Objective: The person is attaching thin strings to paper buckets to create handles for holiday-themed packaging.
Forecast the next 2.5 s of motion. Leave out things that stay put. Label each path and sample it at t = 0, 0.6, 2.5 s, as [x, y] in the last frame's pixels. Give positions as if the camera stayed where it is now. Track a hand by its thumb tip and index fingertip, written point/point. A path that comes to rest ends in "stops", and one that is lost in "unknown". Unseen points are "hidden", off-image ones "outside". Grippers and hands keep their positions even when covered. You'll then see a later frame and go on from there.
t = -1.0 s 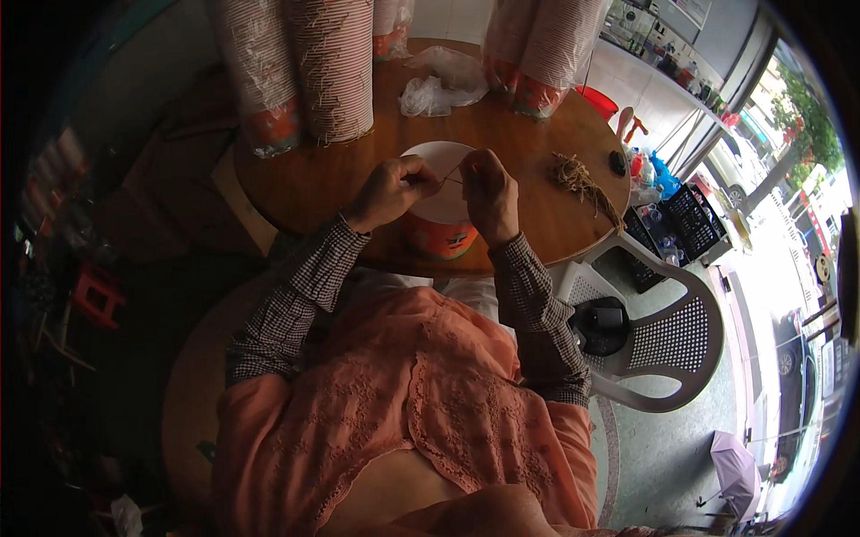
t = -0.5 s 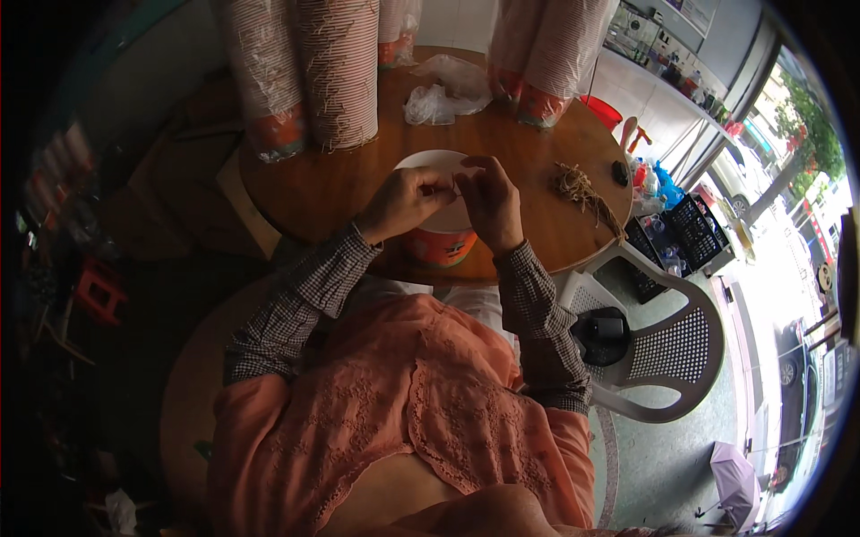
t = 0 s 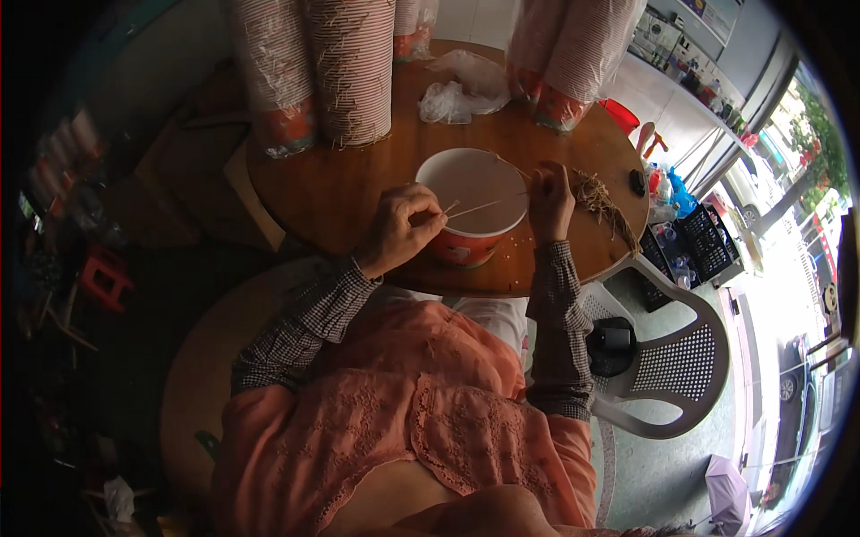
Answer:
orange paper bucket with white interior: [470, 204] [475, 193] outside
right hand: [541, 173]/[546, 164] [541, 181]/[538, 183] [547, 137]/[544, 129]

